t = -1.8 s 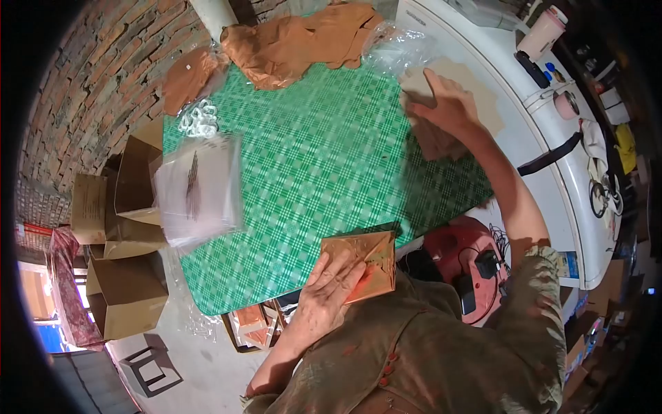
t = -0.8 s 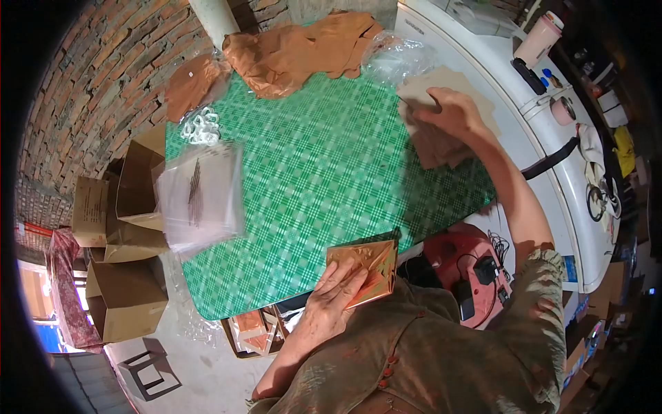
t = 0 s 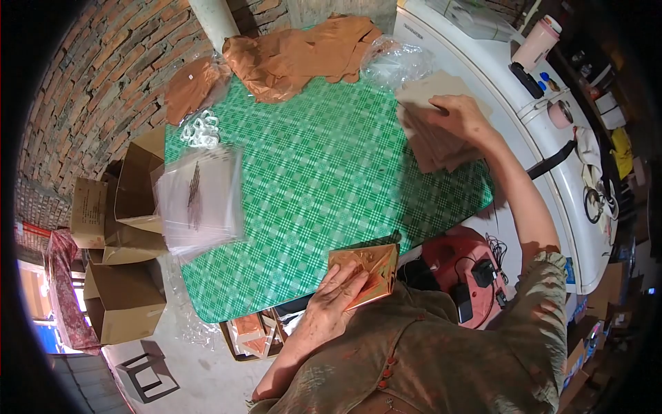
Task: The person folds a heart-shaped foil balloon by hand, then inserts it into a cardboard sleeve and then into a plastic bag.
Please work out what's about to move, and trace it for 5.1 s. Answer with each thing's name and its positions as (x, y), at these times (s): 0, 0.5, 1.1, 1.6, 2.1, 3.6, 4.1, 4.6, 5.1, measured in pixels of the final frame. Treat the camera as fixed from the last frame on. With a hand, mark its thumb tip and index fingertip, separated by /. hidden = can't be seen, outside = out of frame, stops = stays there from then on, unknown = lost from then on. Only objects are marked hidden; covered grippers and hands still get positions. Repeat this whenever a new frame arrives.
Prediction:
folded rose-gold foil balloon: (365, 274) (371, 276) (369, 267) (374, 267) (375, 264) (374, 279) (350, 280) (345, 280) (284, 315)
beige cardboard sheet with hang hole: (445, 118) (445, 118) (445, 118) (445, 118) (445, 118) (445, 118) (443, 119) (444, 121) (355, 195)
left hand: (356, 303)/(365, 273) (361, 307)/(368, 274) (360, 299)/(366, 266) (364, 297)/(369, 263) (362, 297)/(368, 265) (346, 299)/(350, 297) (324, 300)/(330, 302) (318, 301)/(324, 300) (249, 334)/(263, 316)
right hand: (427, 117)/(430, 101) (418, 123)/(424, 95) (403, 115)/(406, 90) (402, 116)/(406, 96) (441, 98)/(462, 82) (522, 391)/(481, 396) (442, 160)/(435, 148) (435, 159)/(437, 154) (332, 233)/(330, 232)

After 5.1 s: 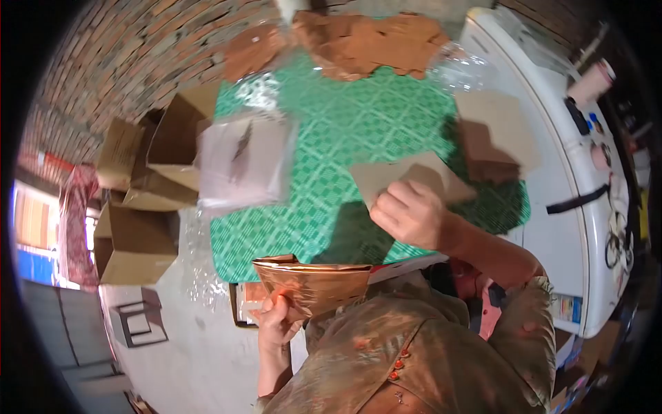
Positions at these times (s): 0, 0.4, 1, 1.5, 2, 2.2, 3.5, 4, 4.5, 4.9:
folded rose-gold foil balloon: (313, 287) (294, 277) (290, 268) (303, 269) (345, 251) (352, 245) (348, 213) stops
beige cardboard sheet with hang hole: (411, 183) (346, 211) stops
small white ribbon coil: hidden hidden (286, 90) (337, 147) (343, 198) (342, 197) hidden hidden hidden hidden
left hand: (273, 300)/(291, 284) (257, 292)/(276, 278) (255, 285)/(269, 273) (266, 281)/(280, 272) (314, 254)/(328, 256) (330, 233)/(340, 236) (317, 192)/(323, 199) (360, 226)/(355, 195) (378, 228)/(366, 190) (377, 228)/(366, 189)
right hand: (385, 214)/(384, 212) (316, 200)/(319, 195) (284, 84)/(286, 82) (334, 141)/(333, 137) (355, 195)/(346, 193) (355, 201)/(347, 199) (367, 176)/(378, 183) (367, 175)/(376, 181) (369, 174)/(377, 178) (369, 172)/(379, 172)

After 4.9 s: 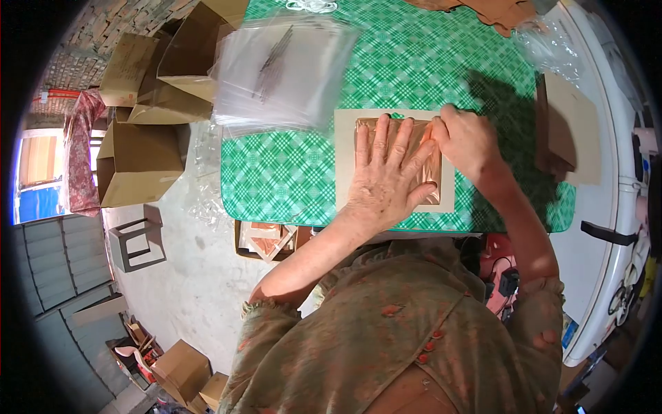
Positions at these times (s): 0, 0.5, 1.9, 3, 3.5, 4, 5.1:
left hand: (432, 189)/(431, 139) (420, 184)/(422, 140) (341, 166)/(343, 135) (351, 164)/(359, 135) (355, 169)/(364, 148) (345, 168)/(357, 139) (349, 185)/(366, 156)
right hand: (436, 119)/(446, 123) (407, 174)/(417, 117) (369, 161)/(374, 114) (365, 167)/(368, 119) (363, 169)/(364, 122) (364, 169)/(363, 123) (365, 169)/(367, 130)

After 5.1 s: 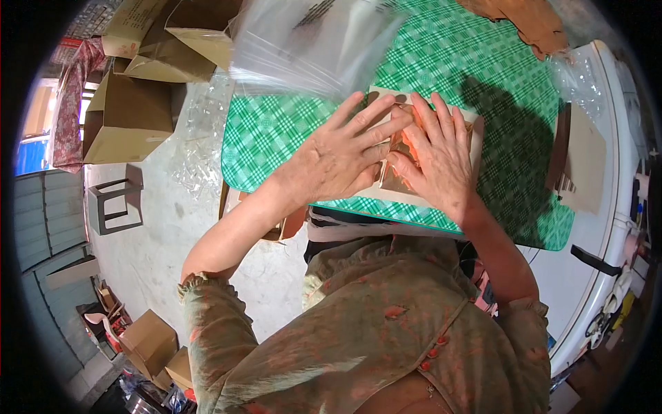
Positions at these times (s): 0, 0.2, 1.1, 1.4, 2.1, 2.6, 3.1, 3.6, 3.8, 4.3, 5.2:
folded rose-gold foil balloon: (424, 151) (425, 151) (424, 152) (424, 150) (423, 150) (428, 148) (430, 150) (436, 154) (440, 156) (436, 157) (433, 157)
left hand: (375, 169)/(397, 142) (371, 183)/(397, 154) (372, 154)/(387, 128) (372, 153)/(389, 131) (380, 170)/(399, 148) (398, 166)/(403, 136) (447, 125)/(401, 69) (427, 115)/(407, 81) (440, 126)/(419, 84) (450, 153)/(446, 106) (449, 150)/(446, 110)
right hand: (392, 156)/(403, 115) (390, 157)/(400, 113) (388, 161)/(399, 108) (388, 161)/(398, 107) (389, 161)/(397, 109) (390, 165)/(399, 106) (386, 161)/(405, 101) (390, 168)/(415, 98) (435, 146)/(446, 91) (508, 123)/(484, 84) (449, 180)/(463, 135)

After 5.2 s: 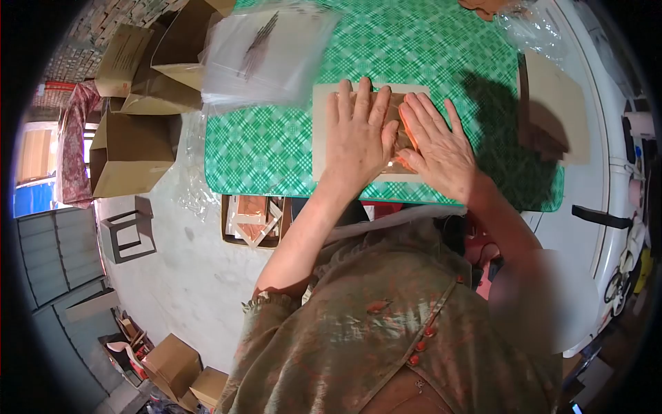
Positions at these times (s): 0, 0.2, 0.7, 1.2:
folded rose-gold foil balloon: (381, 134) (384, 152) (383, 161) (381, 160)
left hand: (394, 124)/(383, 88) (396, 143)/(387, 106) (392, 156)/(388, 114) (399, 152)/(388, 113)
right hand: (403, 152)/(407, 107) (408, 172)/(412, 125) (364, 175)/(385, 121) (408, 178)/(421, 135)

